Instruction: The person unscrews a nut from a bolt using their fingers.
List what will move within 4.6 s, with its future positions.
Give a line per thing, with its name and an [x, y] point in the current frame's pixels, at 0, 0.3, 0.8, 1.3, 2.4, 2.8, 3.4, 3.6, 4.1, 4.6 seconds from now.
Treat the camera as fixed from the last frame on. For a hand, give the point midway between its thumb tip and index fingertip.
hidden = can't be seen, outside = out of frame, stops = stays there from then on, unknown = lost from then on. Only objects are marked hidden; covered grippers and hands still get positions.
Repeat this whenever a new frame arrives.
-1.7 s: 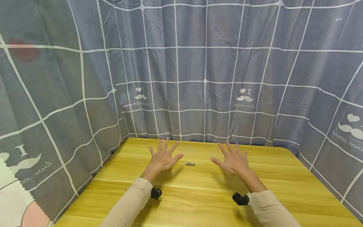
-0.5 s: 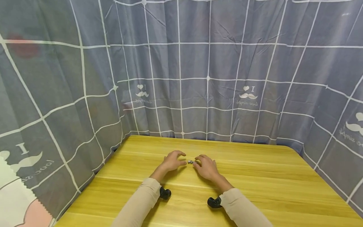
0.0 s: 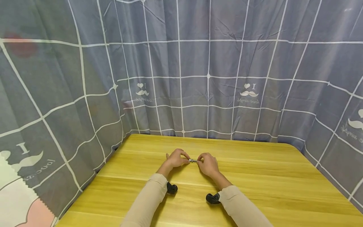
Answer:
silver metal bolt: [193, 161] [193, 161] [194, 154] [197, 148] [206, 137] stops
small silver hex nut: [192, 161] [192, 161] [192, 154] [195, 148] [206, 137] stops
left hand: [187, 161] [187, 161] [189, 154] [192, 149] [203, 136] [206, 138] stops
right hand: [195, 162] [195, 162] [197, 155] [200, 148] [206, 137] stops

